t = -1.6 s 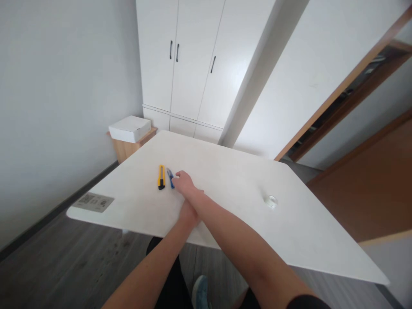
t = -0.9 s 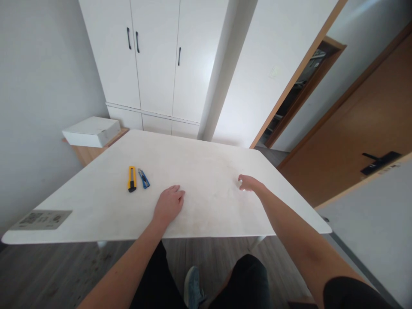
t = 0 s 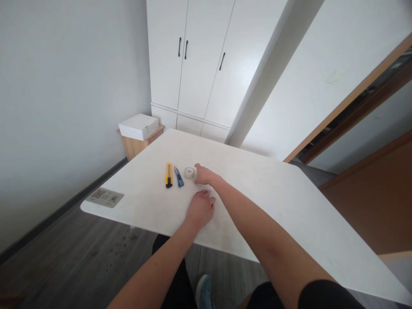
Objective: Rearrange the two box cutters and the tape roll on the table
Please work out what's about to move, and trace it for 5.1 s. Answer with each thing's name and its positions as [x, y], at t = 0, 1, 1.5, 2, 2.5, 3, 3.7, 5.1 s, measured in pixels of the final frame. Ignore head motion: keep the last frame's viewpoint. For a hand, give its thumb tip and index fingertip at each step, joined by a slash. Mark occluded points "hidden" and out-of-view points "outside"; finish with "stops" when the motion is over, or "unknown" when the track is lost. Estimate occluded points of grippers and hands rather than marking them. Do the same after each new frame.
stack of clear tape rolls: [190, 173] [190, 173] [190, 173] [190, 173] [190, 173] [190, 173] [188, 172] [240, 199]
right hand: [196, 183]/[194, 168] [260, 219]/[258, 209] [261, 220]/[259, 210] [262, 220]/[260, 211] [262, 220]/[259, 211] [262, 219]/[259, 211] [190, 178]/[183, 166] [243, 208]/[237, 198]

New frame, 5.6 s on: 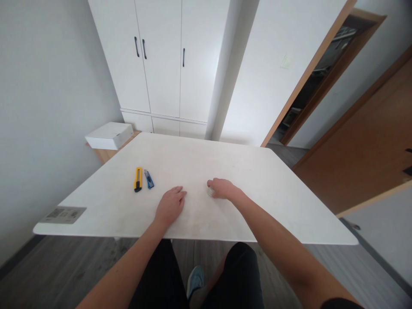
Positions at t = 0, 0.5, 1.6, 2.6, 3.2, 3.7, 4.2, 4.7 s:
stack of clear tape rolls: [210, 188] [209, 189] [213, 189] [212, 189] [211, 190] [209, 189] [251, 181] [254, 181]
right hand: [214, 195]/[209, 188] [212, 197]/[207, 188] [218, 200]/[211, 181] [218, 197]/[208, 182] [213, 196]/[207, 189] [213, 197]/[207, 189] [253, 188]/[248, 180] [256, 188]/[251, 181]

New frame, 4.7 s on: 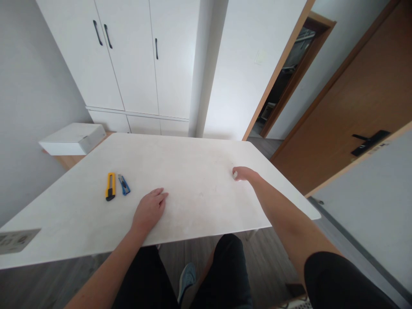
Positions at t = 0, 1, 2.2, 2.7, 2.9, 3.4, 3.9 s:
yellow box cutter: [110, 186] [106, 177] [239, 186] stops
blue box cutter: [124, 185] [124, 185] [124, 185] [124, 185] [121, 181] [204, 187] [245, 195]
right hand: [237, 181]/[233, 174] [103, 190]/[107, 187] [250, 189]/[243, 184] [152, 184]/[152, 188] [115, 188]/[124, 184] [210, 189]/[207, 187] [251, 197]/[246, 194]

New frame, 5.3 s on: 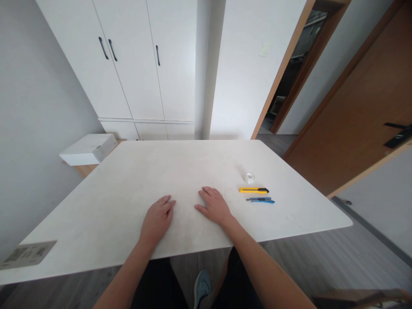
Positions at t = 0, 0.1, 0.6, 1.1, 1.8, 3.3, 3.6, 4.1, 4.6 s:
yellow box cutter: [254, 191] [254, 191] [254, 191] [254, 191] [254, 191] [251, 190] [249, 190] [190, 184] [120, 200]
blue box cutter: [261, 200] [261, 200] [261, 200] [261, 200] [261, 200] [254, 188] [252, 190] [193, 183] [123, 186]
right hand: [196, 206]/[198, 193] [196, 206]/[198, 192] [196, 206]/[198, 192] [197, 206]/[198, 192] [197, 206]/[198, 192] [260, 190]/[254, 188] [258, 193]/[252, 190] [197, 189]/[196, 188] [125, 192]/[132, 186]

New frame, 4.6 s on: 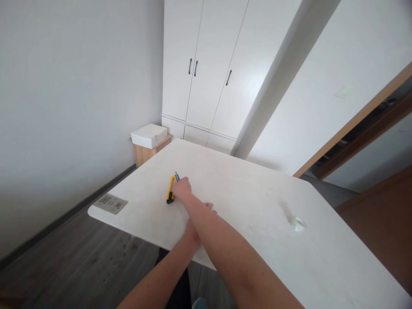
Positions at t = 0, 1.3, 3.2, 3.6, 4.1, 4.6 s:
blue box cutter: [178, 179] [176, 188] stops
stack of clear tape rolls: [297, 224] [265, 208] [188, 185] stops
right hand: [177, 184]/[181, 181] [264, 209]/[263, 201] [207, 189]/[204, 190] [266, 228]/[261, 224] [269, 244]/[270, 229] [270, 243]/[271, 228]

